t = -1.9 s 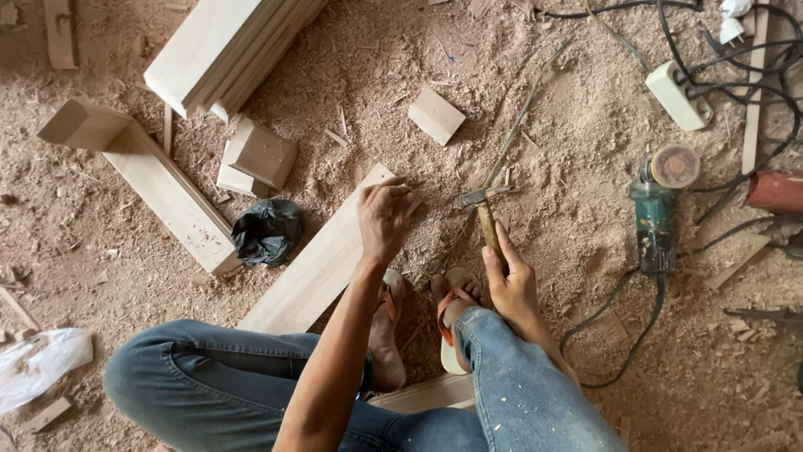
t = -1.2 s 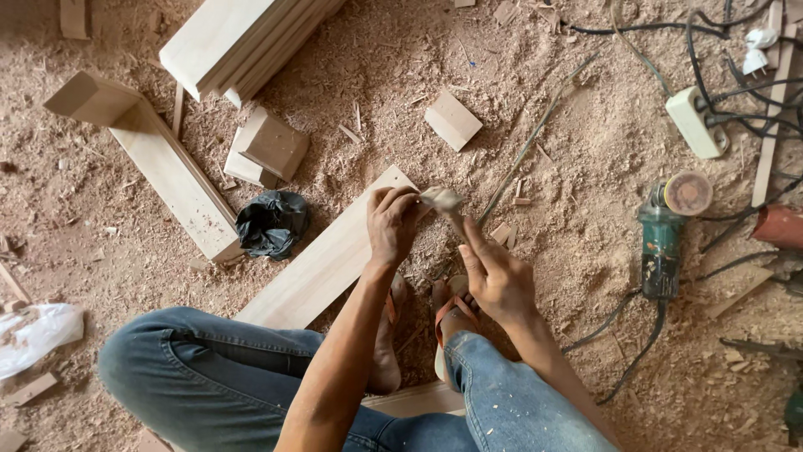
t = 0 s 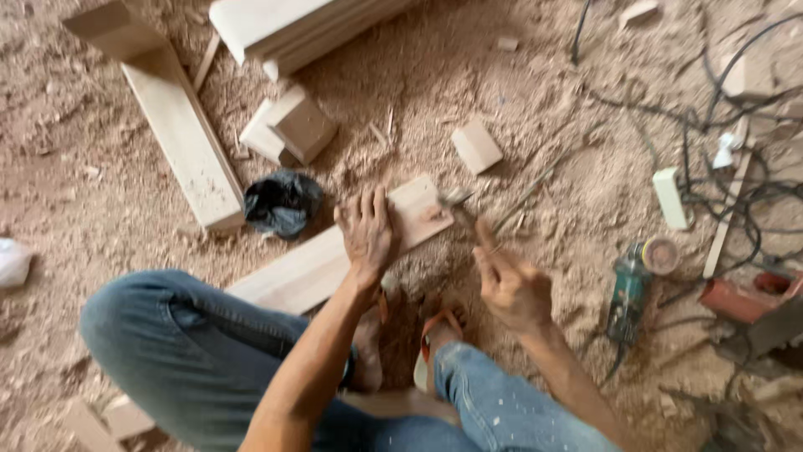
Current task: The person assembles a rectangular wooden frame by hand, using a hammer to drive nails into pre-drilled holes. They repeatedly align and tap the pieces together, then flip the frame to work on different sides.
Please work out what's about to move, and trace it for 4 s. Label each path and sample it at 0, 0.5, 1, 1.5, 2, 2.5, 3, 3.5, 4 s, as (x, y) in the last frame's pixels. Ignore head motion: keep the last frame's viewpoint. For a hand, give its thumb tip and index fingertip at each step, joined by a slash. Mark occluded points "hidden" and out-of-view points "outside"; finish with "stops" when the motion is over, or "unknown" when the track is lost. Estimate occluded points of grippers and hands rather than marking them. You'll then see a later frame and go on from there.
hammer with wooden handle: (465, 221) (508, 268) (465, 231) (489, 230) (488, 237) (469, 221) (480, 212) (458, 219) (441, 216)
rectangular wooden frame: (329, 260) (335, 246) (331, 246) (326, 226) (330, 227) (334, 234) (334, 236) (328, 232) (310, 241)
left hand: (387, 200)/(374, 179) (388, 194)/(374, 173) (387, 195)/(375, 175) (356, 255)/(335, 222) (377, 225)/(371, 194) (385, 203)/(378, 201) (383, 203)/(380, 201) (387, 202)/(384, 198) (368, 201)/(372, 192)
right hand: (478, 255)/(480, 224) (493, 264)/(503, 252) (470, 256)/(480, 228) (478, 259)/(494, 236) (483, 263)/(490, 245) (499, 241)/(503, 222) (482, 233)/(483, 215) (464, 242)/(465, 223) (445, 245)/(450, 222)

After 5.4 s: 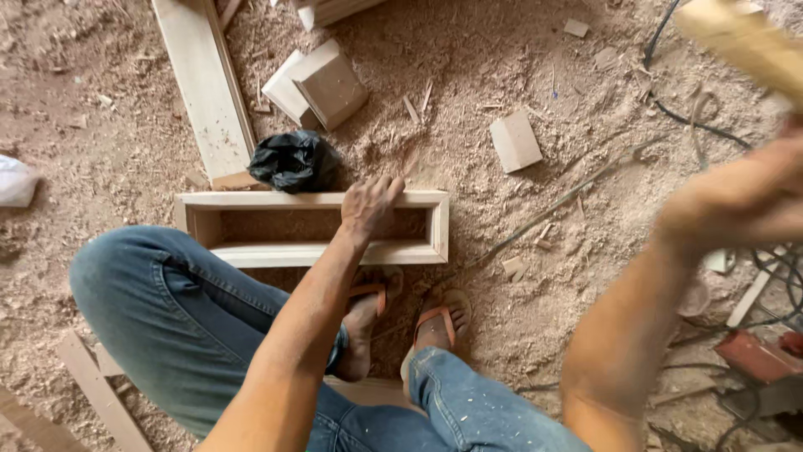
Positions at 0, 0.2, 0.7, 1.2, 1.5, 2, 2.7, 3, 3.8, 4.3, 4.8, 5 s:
hammer with wooden handle: hidden (572, 115) (701, 164) (528, 176) (505, 279) (494, 299) (495, 303) (495, 297) (490, 292) (503, 267) (496, 210) (469, 197)
rectangular wooden frame: (316, 229) (320, 218) (317, 227) (319, 230) (317, 234) (325, 256) (346, 237) (346, 237) (346, 237) (346, 237) (344, 234) (343, 231)
left hand: (384, 186)/(393, 184) (386, 190)/(396, 187) (385, 190)/(397, 184) (388, 186)/(400, 180) (386, 204)/(404, 195) (398, 276)/(397, 195) (303, 174)/(303, 175) (307, 191)/(308, 174) (391, 176)/(383, 179) (440, 168)/(442, 162) (438, 174)/(443, 165) (437, 175)/(444, 164)

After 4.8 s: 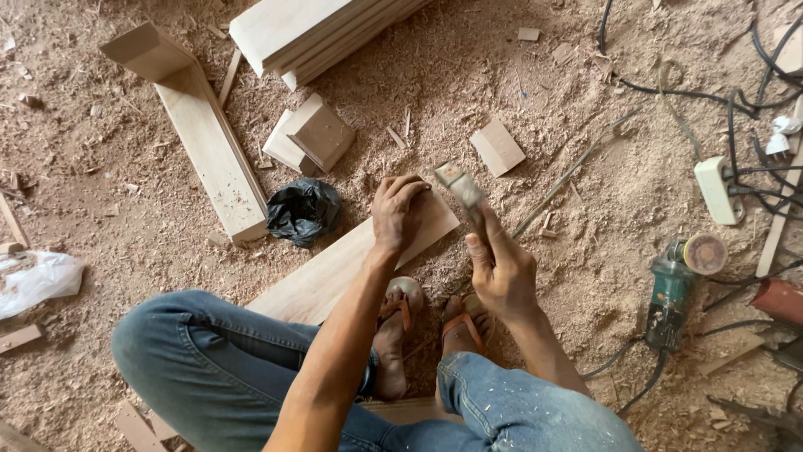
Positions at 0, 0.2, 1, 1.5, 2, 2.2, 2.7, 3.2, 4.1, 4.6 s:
hammer with wooden handle: (473, 211) (448, 206) (462, 189) (459, 215) (445, 213) (444, 212) (456, 220) (528, 237) (484, 231) (501, 223)
left hand: (421, 193)/(423, 184) (421, 194)/(424, 183) (398, 198)/(398, 165) (407, 194)/(402, 164) (349, 195)/(346, 177) (289, 213)/(284, 209) (315, 193)/(309, 198) (465, 213)/(461, 207) (460, 220)/(456, 210) (396, 200)/(389, 210)
right hand: (471, 239)/(480, 210) (459, 232)/(469, 198) (471, 224)/(473, 192) (465, 237)/(468, 208) (458, 242)/(462, 208) (457, 244)/(463, 210) (463, 244)/(472, 212) (519, 266)/(536, 237) (492, 265)/(500, 234) (502, 254)/(509, 226)

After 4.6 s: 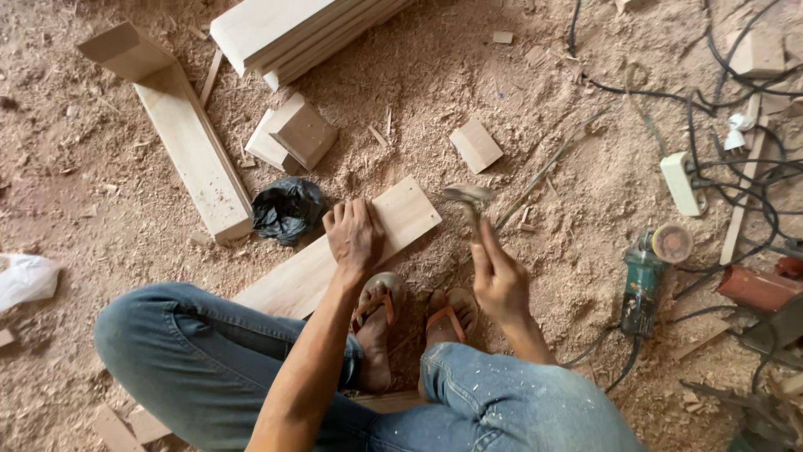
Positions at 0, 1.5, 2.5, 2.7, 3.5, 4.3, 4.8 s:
hammer with wooden handle: (474, 217) (459, 274) (448, 275) (447, 275) (447, 274) (451, 278) (442, 277)
rectangular wooden frame: (329, 261) (313, 248) (301, 211) (304, 214) (224, 149) (280, 204) (337, 251)
left hand: (372, 197)/(367, 207) (345, 238)/(366, 191) (311, 164)/(319, 163) (327, 188)/(330, 165) (211, 176)/(123, 136) (264, 229)/(264, 228) (327, 265)/(340, 266)
right hand: (476, 247)/(482, 220) (456, 295)/(464, 272) (445, 299)/(453, 272) (445, 298)/(452, 271) (445, 296)/(451, 271) (448, 296)/(453, 281) (439, 291)/(438, 289)

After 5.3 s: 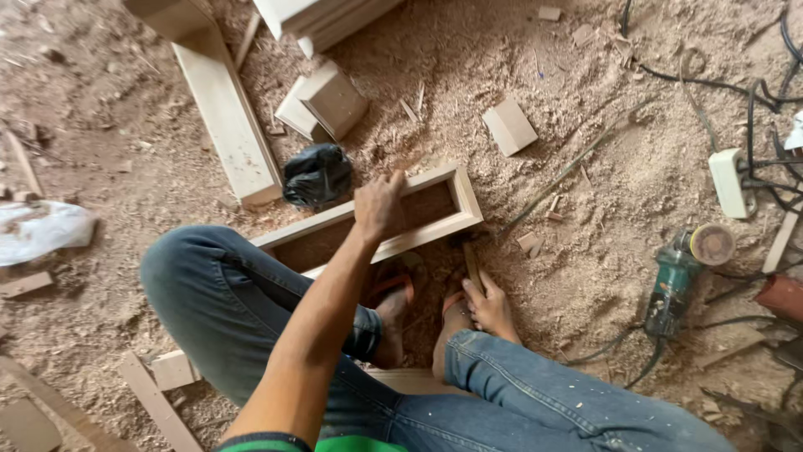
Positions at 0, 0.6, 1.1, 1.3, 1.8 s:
hammer with wooden handle: (472, 261) (563, 170) (482, 185) (475, 186) (479, 196)
left hand: (398, 187)/(400, 172) (390, 188)/(391, 185) (386, 184)/(395, 180) (383, 185)/(392, 181) (377, 191)/(392, 185)
right hand: (468, 282)/(468, 274) (539, 191)/(543, 175) (494, 196)/(494, 183) (490, 199)/(491, 186) (487, 212)/(485, 195)

